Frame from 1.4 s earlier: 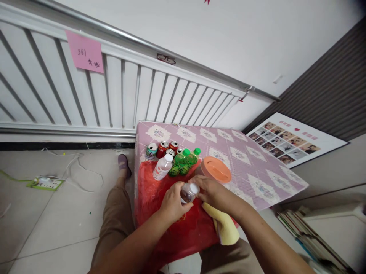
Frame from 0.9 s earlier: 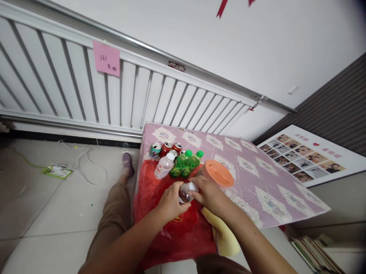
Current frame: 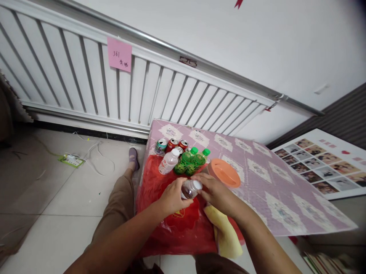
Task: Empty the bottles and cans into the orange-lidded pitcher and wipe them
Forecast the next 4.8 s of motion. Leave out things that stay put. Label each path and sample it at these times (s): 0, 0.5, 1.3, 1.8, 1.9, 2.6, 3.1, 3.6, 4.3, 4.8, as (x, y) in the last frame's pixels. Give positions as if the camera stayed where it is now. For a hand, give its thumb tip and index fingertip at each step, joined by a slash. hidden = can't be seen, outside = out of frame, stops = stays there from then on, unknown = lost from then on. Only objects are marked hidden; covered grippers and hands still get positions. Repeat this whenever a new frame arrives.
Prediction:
yellow cloth: (225, 232) (225, 232) (225, 232) (225, 232) (225, 232) (225, 232) (225, 232) (219, 219) (225, 199) (196, 203)
right hand: (199, 188)/(188, 182) (192, 187)/(195, 185) (195, 187)/(196, 171) (192, 186)/(201, 171) (193, 186)/(199, 174) (192, 186)/(197, 178) (208, 211)/(205, 207) (222, 226)/(223, 215) (221, 204)/(226, 187) (197, 215)/(201, 199)

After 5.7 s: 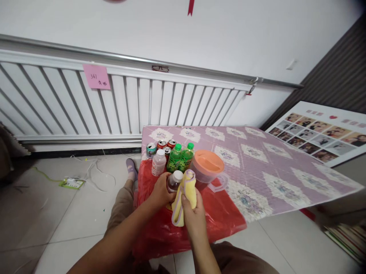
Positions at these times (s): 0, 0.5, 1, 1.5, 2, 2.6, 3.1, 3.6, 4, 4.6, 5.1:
yellow cloth: (185, 197) (185, 196) (184, 196) (183, 196) (184, 196) (178, 201) (170, 175) (173, 198) (204, 199) (186, 209) (185, 206)
right hand: (185, 194)/(189, 185) (183, 192)/(187, 184) (183, 192)/(186, 183) (182, 191)/(186, 183) (182, 191)/(187, 183) (175, 204)/(182, 189) (178, 188)/(172, 170) (187, 210)/(173, 196) (203, 199)/(204, 186) (185, 200)/(185, 193) (184, 197)/(183, 191)

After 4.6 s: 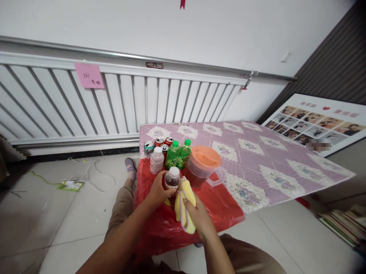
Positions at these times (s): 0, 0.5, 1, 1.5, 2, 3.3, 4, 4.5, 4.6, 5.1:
yellow cloth: (185, 204) (184, 202) (181, 195) (186, 195) (182, 195) (183, 192) (171, 198) (199, 206) (197, 203) (188, 198)
right hand: (184, 196)/(184, 189) (183, 193)/(182, 187) (180, 189)/(182, 181) (186, 190)/(187, 184) (180, 191)/(183, 183) (181, 189)/(187, 181) (180, 209)/(172, 192) (199, 204)/(202, 190) (196, 201)/(199, 187) (185, 192)/(182, 185)

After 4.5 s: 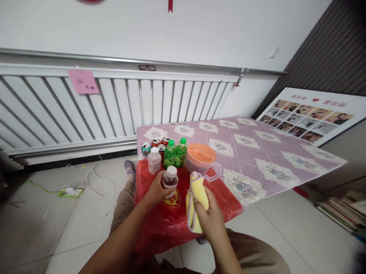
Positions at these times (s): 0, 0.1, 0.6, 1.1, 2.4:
white-capped bottle of brown drink: (170, 181) (170, 181) (171, 182) (170, 173) (223, 201)
yellow cloth: (196, 201) (194, 198) (184, 194) (177, 221) (208, 205)
left hand: (173, 188)/(169, 171) (173, 189)/(169, 171) (172, 187)/(170, 167) (170, 180)/(163, 163) (208, 219)/(206, 186)
right hand: (196, 199)/(199, 186) (193, 196)/(197, 183) (182, 188)/(179, 182) (186, 208)/(179, 213) (200, 224)/(200, 192)

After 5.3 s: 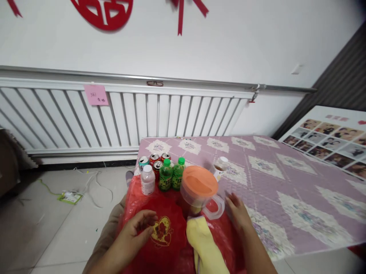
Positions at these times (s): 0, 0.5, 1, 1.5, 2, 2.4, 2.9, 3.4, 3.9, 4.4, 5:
empty clear bottle with white label: (148, 180) (147, 179) (146, 181) (166, 223) (162, 221) (162, 223) (159, 220) (160, 221) (159, 209) (158, 212) (159, 214)
white bottle cap: (148, 169) (147, 169) (143, 172) (180, 229) (189, 234) (189, 233) (186, 230) (188, 232) (237, 235) (222, 230) (218, 233)
left hand: (154, 226)/(155, 216) (150, 183)/(140, 168) (153, 186)/(143, 171) (166, 235)/(168, 210) (164, 231)/(175, 214) (164, 232)/(175, 214) (160, 229)/(173, 213) (162, 229)/(174, 214) (164, 215)/(156, 192) (161, 215)/(153, 194) (162, 220)/(157, 197)
right hand: (225, 196)/(228, 192) (231, 208)/(234, 205) (242, 212)/(245, 209) (220, 236)/(221, 224) (187, 236)/(186, 221) (186, 238)/(184, 221) (184, 234)/(183, 222) (184, 235)/(184, 220) (229, 232)/(235, 225) (216, 228)/(220, 219) (215, 233)/(217, 224)

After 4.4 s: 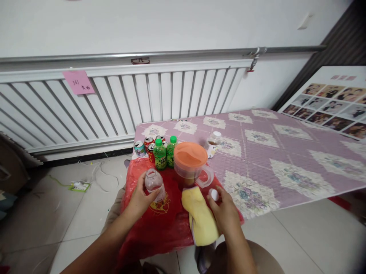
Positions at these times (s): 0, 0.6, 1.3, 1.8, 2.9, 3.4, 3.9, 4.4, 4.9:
empty clear bottle with white label: (154, 186) (156, 187) (157, 186) (159, 184) (161, 183) stops
white bottle cap: (214, 195) (212, 198) (211, 198) (207, 199) (207, 199) hidden hidden hidden hidden
orange-lidded pitcher: (189, 164) (189, 164) (189, 164) (189, 164) (195, 154) (201, 177) (193, 180) (184, 183) (181, 182)
left hand: (158, 188)/(149, 172) (159, 192)/(153, 174) (160, 193)/(154, 174) (161, 193)/(154, 174) (162, 193)/(156, 173) stops
right hand: (209, 194)/(214, 187) (210, 199)/(212, 191) (209, 198)/(212, 191) (213, 170)/(208, 173) (218, 146)/(226, 163) (223, 159)/(236, 176) unknown

